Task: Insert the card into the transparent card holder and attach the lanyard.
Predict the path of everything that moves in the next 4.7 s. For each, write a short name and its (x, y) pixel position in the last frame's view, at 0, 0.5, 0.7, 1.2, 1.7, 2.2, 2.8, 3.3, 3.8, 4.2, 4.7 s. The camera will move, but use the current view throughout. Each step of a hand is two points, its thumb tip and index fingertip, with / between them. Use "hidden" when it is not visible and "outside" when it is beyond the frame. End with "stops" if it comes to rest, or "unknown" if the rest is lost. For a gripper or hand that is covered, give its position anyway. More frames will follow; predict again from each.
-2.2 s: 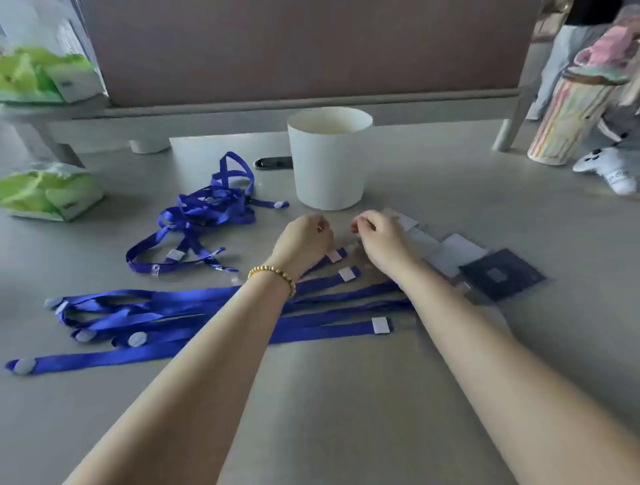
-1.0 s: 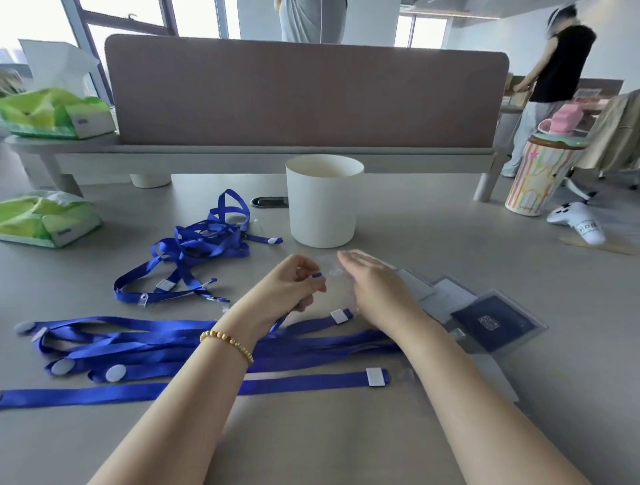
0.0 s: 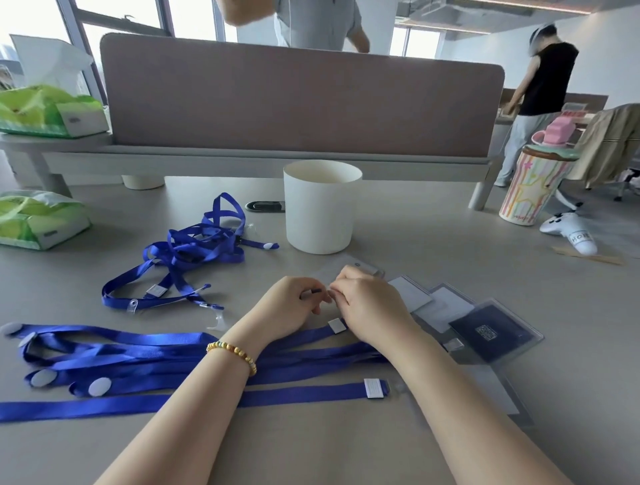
blue lanyard with white buckle: (185, 339) (187, 338) (188, 338) (186, 339) (180, 340) (176, 337) (206, 298) (319, 183) (313, 107) (317, 160) hidden
clear card holder with grey-striped card: (348, 265) (339, 256) (339, 254) (322, 260) (328, 269) (334, 279) stops
left hand: (322, 288)/(332, 297) (317, 279)/(334, 285) (318, 279)/(335, 283) (312, 272)/(326, 278) (306, 275)/(320, 283) (309, 271)/(305, 269) (287, 254)/(276, 264) (291, 180)/(321, 162) (290, 100)/(303, 96) (298, 161)/(312, 156) (281, 143)/(297, 158)
right hand: (331, 283)/(332, 289) (344, 272)/(338, 285) (345, 271)/(337, 282) (342, 289)/(331, 259) (368, 274)/(368, 274) (335, 263)/(326, 249) (403, 243)/(395, 244) (350, 245)/(342, 250) (353, 145)/(349, 144) (328, 148)/(324, 146) (355, 159)/(335, 166)

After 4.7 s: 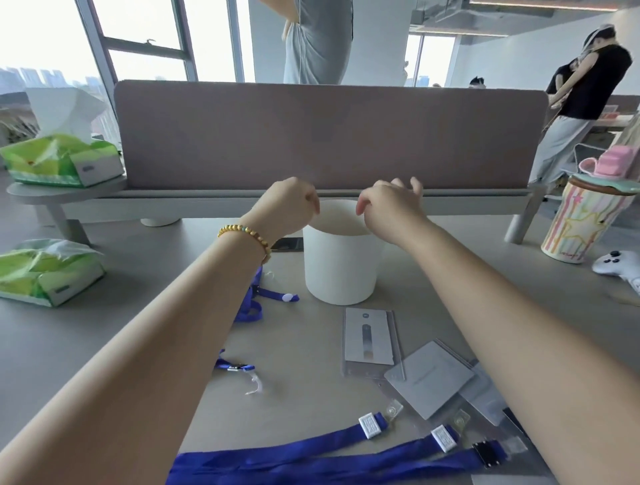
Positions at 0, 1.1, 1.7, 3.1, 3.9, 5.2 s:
clear card holder with grey-striped card: (368, 339) (368, 339) (368, 339) (340, 366) (374, 359) (371, 378)
thin blue lanyard with clear clip: hidden (167, 370) (191, 361) (181, 355) (172, 367) (178, 383)
left hand: (301, 195)/(318, 208) (274, 332)/(279, 339) (317, 383)/(312, 380) (296, 362)/(286, 374) (280, 344)/(285, 356) (307, 361)/(319, 376)
right hand: (383, 208)/(359, 213) (388, 364)/(386, 348) (385, 346)/(374, 329) (315, 393)/(340, 331) (352, 330)/(356, 309) (352, 340)/(343, 324)

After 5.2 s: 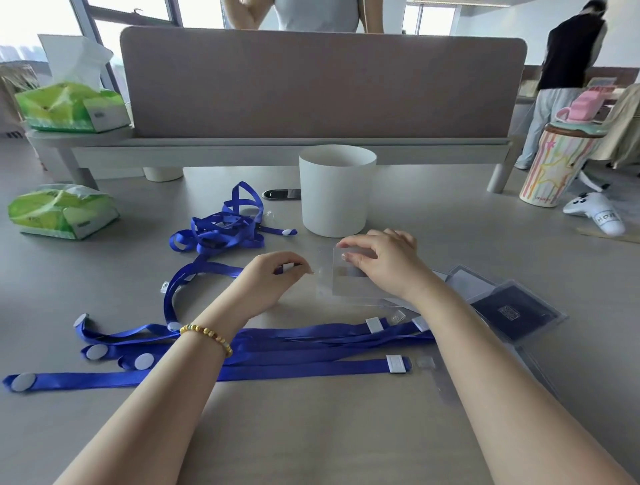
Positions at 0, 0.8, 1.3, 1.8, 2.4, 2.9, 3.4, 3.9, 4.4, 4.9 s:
clear card holder with grey-striped card: (360, 278) (359, 286) (360, 299) (365, 298) (366, 318) (357, 324) (358, 327) (364, 325) (366, 324) (337, 262)
left hand: (306, 263)/(316, 272) (312, 274)/(315, 276) (317, 279)/(319, 279) (322, 278)/(323, 283) (311, 274)/(320, 277) (314, 275)/(322, 277) (317, 277)/(323, 277) (317, 275)/(321, 280) (316, 277)/(324, 281) (284, 243)/(290, 243)
right hand: (343, 246)/(336, 238) (332, 257)/(326, 229) (322, 276)/(329, 258) (323, 273)/(340, 266) (320, 267)/(323, 269) (319, 273)/(324, 278) (318, 272)/(321, 278) (317, 275)/(319, 278) (318, 275)/(322, 281) (358, 247)/(359, 253)

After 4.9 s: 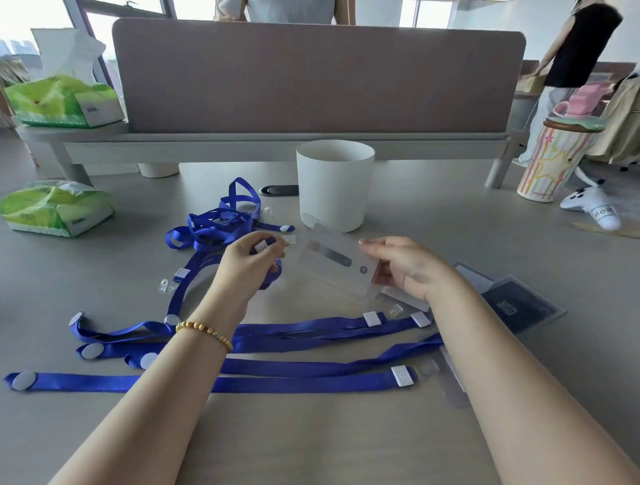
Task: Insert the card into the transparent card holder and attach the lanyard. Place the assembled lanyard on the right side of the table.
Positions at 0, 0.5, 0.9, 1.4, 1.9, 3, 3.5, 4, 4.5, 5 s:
clear card holder with grey-striped card: (335, 258) (383, 232) (520, 249) outside outside stops
thin blue lanyard with clear clip: (205, 263) (220, 263) (295, 295) (422, 274) (470, 263) (502, 232) (510, 232) stops
clear card holder with white card: (405, 296) (405, 296) (405, 296) (405, 296) (405, 296) (405, 296) (405, 296) (369, 272) (358, 268) (352, 262)
blue lanyard with white buckle: (243, 329) (243, 329) (243, 329) (243, 329) (243, 329) (243, 329) (243, 329) (206, 324) (188, 320) (193, 326)
left hand: (281, 239)/(287, 239) (349, 223)/(353, 238) (470, 242)/(455, 235) (537, 252)/(540, 259) (588, 284)/(548, 263) (498, 233)/(484, 235) (381, 257)/(376, 246) (350, 281)/(336, 270) (326, 276)/(313, 276) (335, 272)/(338, 274)
right hand: (356, 243)/(357, 249) (413, 217)/(425, 208) (568, 237)/(572, 231) outside (630, 277)/outside (605, 264)/(600, 244) (433, 253)/(414, 235) (397, 264)/(382, 252) (384, 271)/(378, 269) (354, 266)/(350, 264)

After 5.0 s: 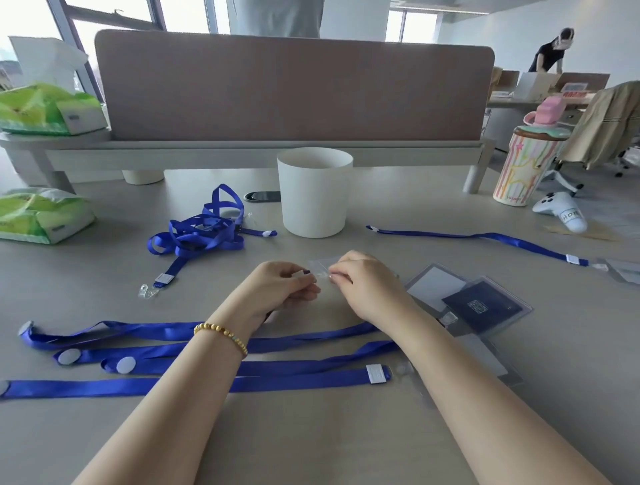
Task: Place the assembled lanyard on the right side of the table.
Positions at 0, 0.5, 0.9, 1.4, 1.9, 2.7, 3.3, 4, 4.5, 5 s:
clear card holder with white card: (330, 266) (342, 260) (344, 259) (352, 256) (327, 250) (319, 250) (343, 267) stops
blue lanyard with white buckle: (170, 330) (177, 330) (179, 329) (183, 328) (182, 327) (171, 334) (168, 335) (216, 302) (314, 218) (307, 107)
left hand: (313, 275)/(316, 278) (314, 274)/(322, 274) (312, 276)/(329, 276) (315, 272)/(333, 269) (320, 274)/(336, 269) (316, 255)/(333, 259) (303, 265)/(305, 264) (281, 265)/(279, 266) (296, 216)/(312, 204) (285, 121)/(295, 126)
right hand: (332, 270)/(328, 268) (329, 268)/(327, 268) (332, 262)/(331, 265) (340, 282)/(339, 284) (353, 254)/(345, 263) (352, 259)/(334, 247) (336, 276)/(334, 263) (400, 224)/(395, 231) (343, 240)/(331, 252) (355, 143)/(350, 148)

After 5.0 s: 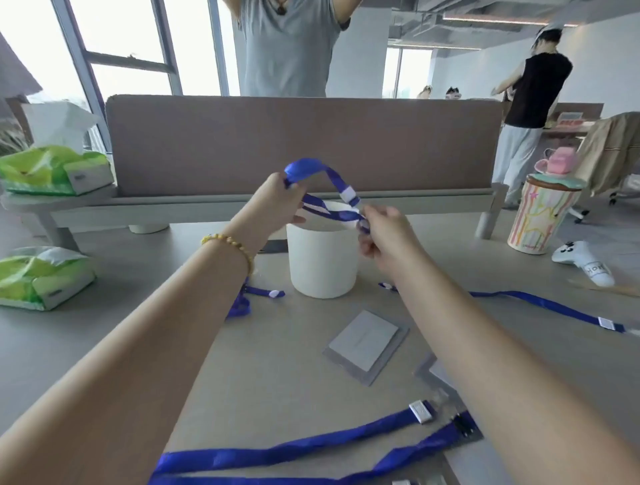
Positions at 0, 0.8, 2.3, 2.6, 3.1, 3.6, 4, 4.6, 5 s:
blue loop lanyard with clear hook: hidden hidden (251, 348) (269, 325) (303, 349) (302, 321) (290, 354) (296, 327) (282, 368)
tangled bunch of blue lanyards: (240, 303) (240, 303) (240, 303) (201, 309) (162, 330) (156, 333) (133, 343) stops
left hand: (295, 188)/(305, 194) (281, 207)/(294, 212) (242, 353)/(263, 322) (225, 348)/(215, 320) (221, 338)/(217, 317) (201, 340)/(206, 337) (188, 339)/(199, 340) (205, 322)/(211, 329) (217, 326)/(224, 326)
right hand: (367, 209)/(362, 215) (358, 214)/(347, 214) (283, 360)/(292, 351) (324, 304)/(326, 307) (367, 292)/(350, 286) (411, 283)/(394, 280) (384, 317)/(370, 297) (297, 323)/(298, 329) (347, 327)/(341, 311)

